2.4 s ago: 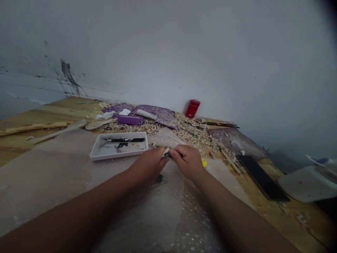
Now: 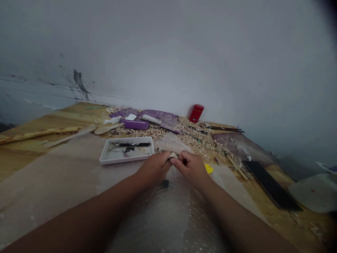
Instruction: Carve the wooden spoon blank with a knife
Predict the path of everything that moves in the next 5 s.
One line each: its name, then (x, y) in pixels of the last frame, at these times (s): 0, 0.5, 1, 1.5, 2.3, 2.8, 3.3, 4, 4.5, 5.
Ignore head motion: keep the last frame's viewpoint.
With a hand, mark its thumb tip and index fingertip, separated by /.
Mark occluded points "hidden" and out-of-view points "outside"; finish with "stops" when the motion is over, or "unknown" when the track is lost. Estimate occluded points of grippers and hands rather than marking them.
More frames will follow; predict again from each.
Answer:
small pale wooden spoon blank: (173, 155) (168, 152) (168, 151) (170, 154) (171, 160) (173, 162) (174, 163) (173, 160) (174, 156) (174, 161)
small thin metal carving tool: (173, 167) (173, 158) hidden hidden hidden (182, 154) (187, 150) (183, 155) (178, 159) (176, 164)
left hand: (174, 160)/(170, 169) (173, 157)/(171, 161) (174, 155)/(174, 153) (177, 157)/(177, 153) (180, 165)/(178, 166) (182, 168)/(180, 167) (180, 170)/(175, 170) (179, 167)/(177, 169) (181, 163)/(177, 166) (181, 169)/(179, 169)
right hand: (172, 160)/(182, 167) (175, 162)/(173, 162) (171, 161)/(173, 155) (174, 159)/(179, 160) (177, 153)/(180, 160) (177, 157)/(182, 166) (183, 151)/(187, 160) (178, 156)/(182, 162) (182, 159)/(182, 165) (176, 160)/(180, 166)

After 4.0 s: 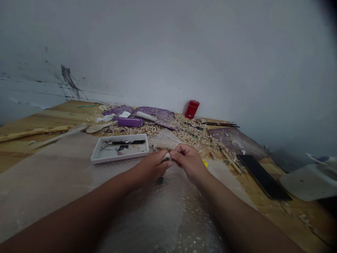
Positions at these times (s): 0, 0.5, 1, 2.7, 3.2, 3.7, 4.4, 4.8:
small pale wooden spoon blank: (167, 156) (167, 153) (168, 157) (166, 159) (170, 163) (166, 162) stops
small thin metal carving tool: (176, 151) (171, 155) (169, 160) hidden (184, 149) (177, 154) (167, 161) (170, 160)
left hand: (173, 163)/(170, 166) (174, 159)/(171, 162) (175, 165)/(173, 165) (178, 167)/(179, 170) (177, 170)/(176, 169) (176, 169)/(180, 171) (177, 169)/(177, 168) (176, 169)/(177, 168)
right hand: (171, 152)/(176, 158) (175, 156)/(175, 161) (170, 157)/(174, 162) (169, 160)/(168, 163) (178, 152)/(178, 156) (170, 159)/(170, 163) (170, 156)/(172, 160) (173, 155)/(174, 160)

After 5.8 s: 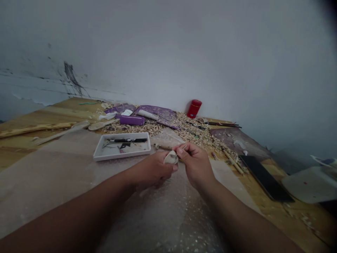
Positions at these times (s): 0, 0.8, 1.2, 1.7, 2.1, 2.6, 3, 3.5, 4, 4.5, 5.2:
small pale wooden spoon blank: (171, 158) (171, 157) (168, 156) (170, 154) (165, 149) (169, 153) (168, 152) (168, 154) (171, 154) (170, 159) (169, 158)
small thin metal carving tool: (183, 148) (180, 151) (172, 157) (181, 149) (176, 148) (178, 152) (181, 150) (175, 153) (186, 147) (173, 158) (174, 156)
left hand: (177, 167)/(177, 166) (178, 166)/(176, 164) (176, 167)/(172, 165) (177, 162)/(175, 161) (173, 157)/(169, 157) (176, 162)/(174, 160) (175, 161)/(174, 160) (176, 164)/(173, 162) (177, 165)/(176, 162) (178, 170)/(177, 167) (177, 170)/(175, 166)
right hand: (178, 150)/(179, 154) (181, 146)/(180, 152) (176, 153)/(177, 158) (183, 146)/(182, 150) (182, 146)/(182, 150) (181, 148)/(181, 152) (185, 145)/(186, 149) (177, 152)/(178, 156) (188, 142)/(189, 147) (178, 153)/(177, 155) (176, 154)/(176, 157)

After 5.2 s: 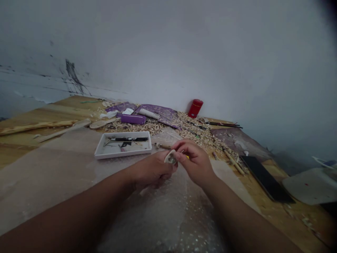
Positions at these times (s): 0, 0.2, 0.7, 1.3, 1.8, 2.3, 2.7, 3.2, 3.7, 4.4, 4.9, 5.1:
small pale wooden spoon blank: (170, 157) (171, 161) (175, 166) (172, 161) (174, 160) (173, 162) (175, 166) (171, 158) (171, 155) (169, 153) stops
small thin metal carving tool: (175, 155) (175, 159) (181, 158) (175, 159) (195, 146) (175, 160) (188, 152) (175, 156) (192, 144) (184, 149) (174, 152) (178, 151)
left hand: (178, 169)/(177, 165) (179, 172)/(180, 167) (179, 179)/(179, 175) (179, 173)/(179, 168) (180, 173)/(179, 168) (180, 175)/(180, 171) (178, 177)/(179, 172) (179, 170)/(176, 166) (178, 166)/(176, 163) (175, 165)/(175, 159) (176, 162)/(174, 158) (177, 161)/(174, 158)
right hand: (178, 153)/(178, 156) (177, 155)/(176, 156) (181, 149)/(184, 154) (178, 153)/(178, 157) (196, 140)/(196, 145) (179, 153)/(177, 155) (193, 141)/(193, 147) (179, 151)/(178, 155) (193, 139)/(193, 144) (189, 142)/(188, 146) (179, 148)/(180, 151) (181, 148)/(182, 152)

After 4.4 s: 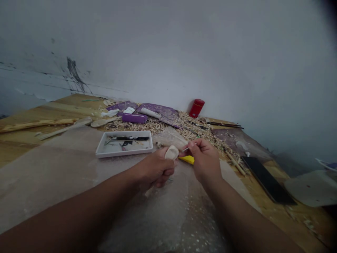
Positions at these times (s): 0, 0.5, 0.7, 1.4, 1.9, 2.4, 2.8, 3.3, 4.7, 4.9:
small thin metal carving tool: (186, 149) (176, 152) (180, 151) (176, 152) (175, 152) (176, 154) (178, 155) (177, 156) (180, 166) (176, 159)
left hand: (177, 164)/(177, 159) (178, 162)/(176, 157) (179, 161)/(175, 158) (177, 158)/(177, 159) (174, 152)/(174, 158) (174, 152)/(172, 158) (176, 151)/(171, 159) (178, 166)/(176, 159) (179, 165)/(168, 164) (178, 164)/(169, 163)
right hand: (191, 142)/(190, 146) (181, 148)/(182, 151) (183, 148)/(184, 152) (180, 149)/(181, 152) (179, 152)/(178, 155) (179, 156)/(176, 158) (182, 158)/(176, 159) (181, 158)/(180, 161) (183, 165)/(175, 168) (180, 160)/(178, 163)

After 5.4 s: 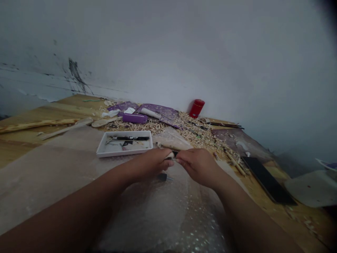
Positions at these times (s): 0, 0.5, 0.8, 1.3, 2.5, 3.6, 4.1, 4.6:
left hand: (174, 164)/(172, 166) (177, 163)/(167, 165) (179, 162)/(168, 163) (174, 162)/(170, 164) (179, 162)/(170, 158) (181, 165)/(168, 168) (177, 162)/(167, 162) (173, 164)/(168, 168)

